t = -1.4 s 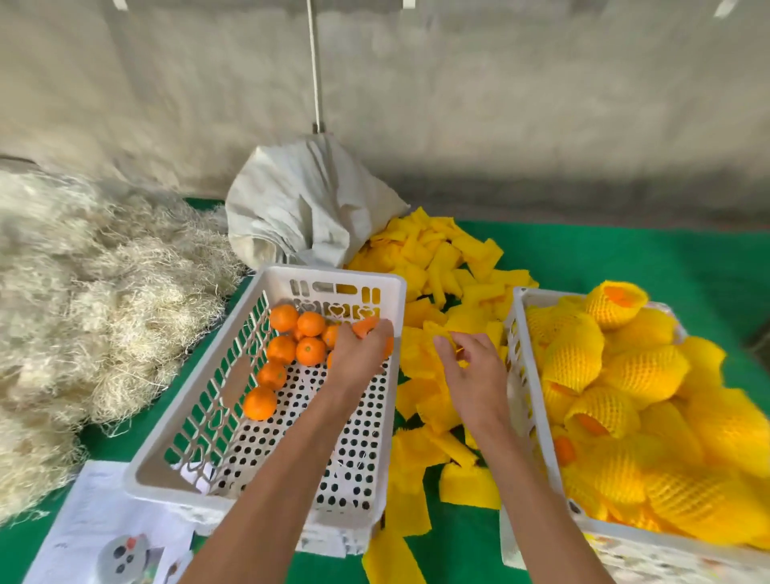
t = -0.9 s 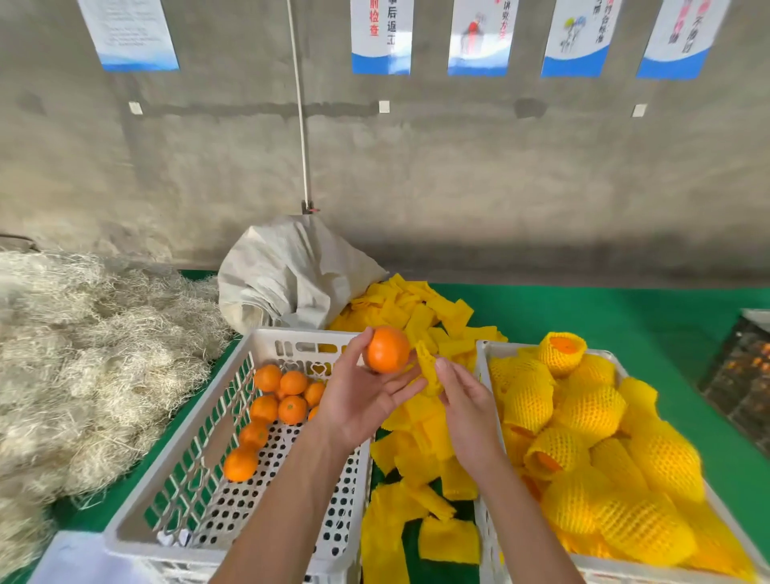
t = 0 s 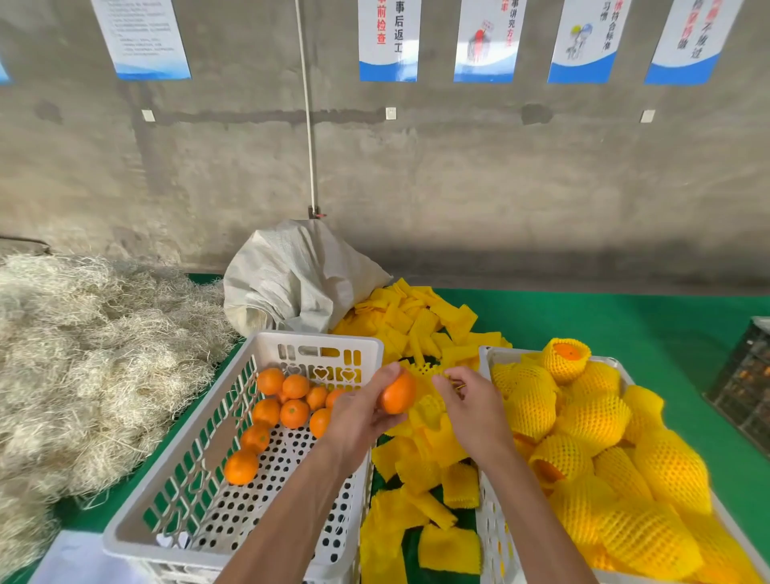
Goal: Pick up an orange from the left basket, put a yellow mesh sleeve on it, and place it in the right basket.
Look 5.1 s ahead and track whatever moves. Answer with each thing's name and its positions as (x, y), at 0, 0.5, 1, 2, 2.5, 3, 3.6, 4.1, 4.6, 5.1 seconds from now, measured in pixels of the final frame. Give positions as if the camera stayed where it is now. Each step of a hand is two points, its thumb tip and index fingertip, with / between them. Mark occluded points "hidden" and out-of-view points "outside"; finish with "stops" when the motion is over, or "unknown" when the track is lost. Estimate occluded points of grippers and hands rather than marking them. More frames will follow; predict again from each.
orange: (397, 391) (389, 399) (402, 389) (471, 383) (604, 439) (618, 464) stops
yellow mesh sleeve: (426, 385) (397, 371) (403, 386) (477, 377) (603, 436) (620, 459) stops
orange with sticker: (322, 423) (322, 423) (322, 423) (322, 423) (322, 423) (322, 423) (325, 421) (327, 420) (359, 369) (394, 338)
yellow mesh sleeve: hidden hidden hidden hidden hidden hidden hidden (404, 407) (406, 375) (420, 349)
left hand: (399, 369)/(397, 377) (389, 382)/(363, 374) (418, 386)/(395, 382) (483, 390)/(475, 367) (607, 443)/(604, 403) (506, 411)/(506, 400) (346, 404)/(344, 394) (331, 425)/(328, 404) (370, 369)/(356, 359) (379, 324)/(400, 339)
right hand: (439, 373)/(439, 373) (404, 392)/(408, 378) (432, 375)/(428, 376) (493, 412)/(502, 394) (618, 451)/(642, 429) (528, 425)/(541, 408) (399, 426)/(410, 408) (394, 425)/(394, 419) (417, 373)/(415, 371) (430, 346)/(426, 339)

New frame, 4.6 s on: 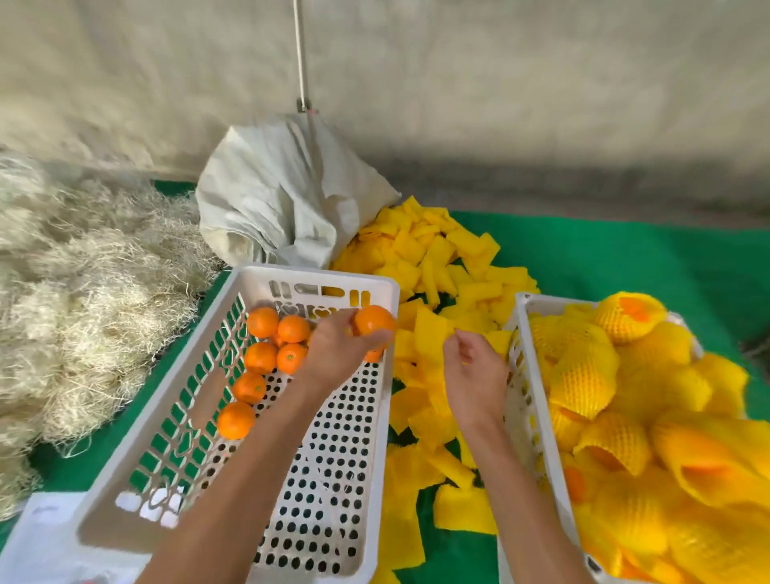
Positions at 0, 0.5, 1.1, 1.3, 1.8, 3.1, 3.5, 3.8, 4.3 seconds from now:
orange with sticker: (374, 325) (439, 307) (483, 358) (475, 372) (444, 352) (460, 369) (474, 397) (480, 407) (636, 402)
yellow mesh sleeve: (436, 337) (470, 319) (481, 370) (489, 369) (463, 337) (472, 349) (484, 369) (484, 382) (619, 385)
left hand: (391, 330)/(370, 312) (419, 287)/(439, 301) (469, 326)/(472, 344) (474, 346)/(459, 349) (470, 340)/(422, 340) (478, 387)/(448, 317) (483, 426)/(475, 345) (496, 436)/(475, 344) (610, 413)/(601, 353)
right hand: (451, 337)/(447, 332) (486, 318)/(478, 304) (477, 356)/(473, 353) (495, 351)/(483, 337) (484, 364)/(486, 348) (479, 370)/(483, 328) (495, 373)/(489, 368) (520, 375)/(498, 390) (646, 411)/(654, 376)

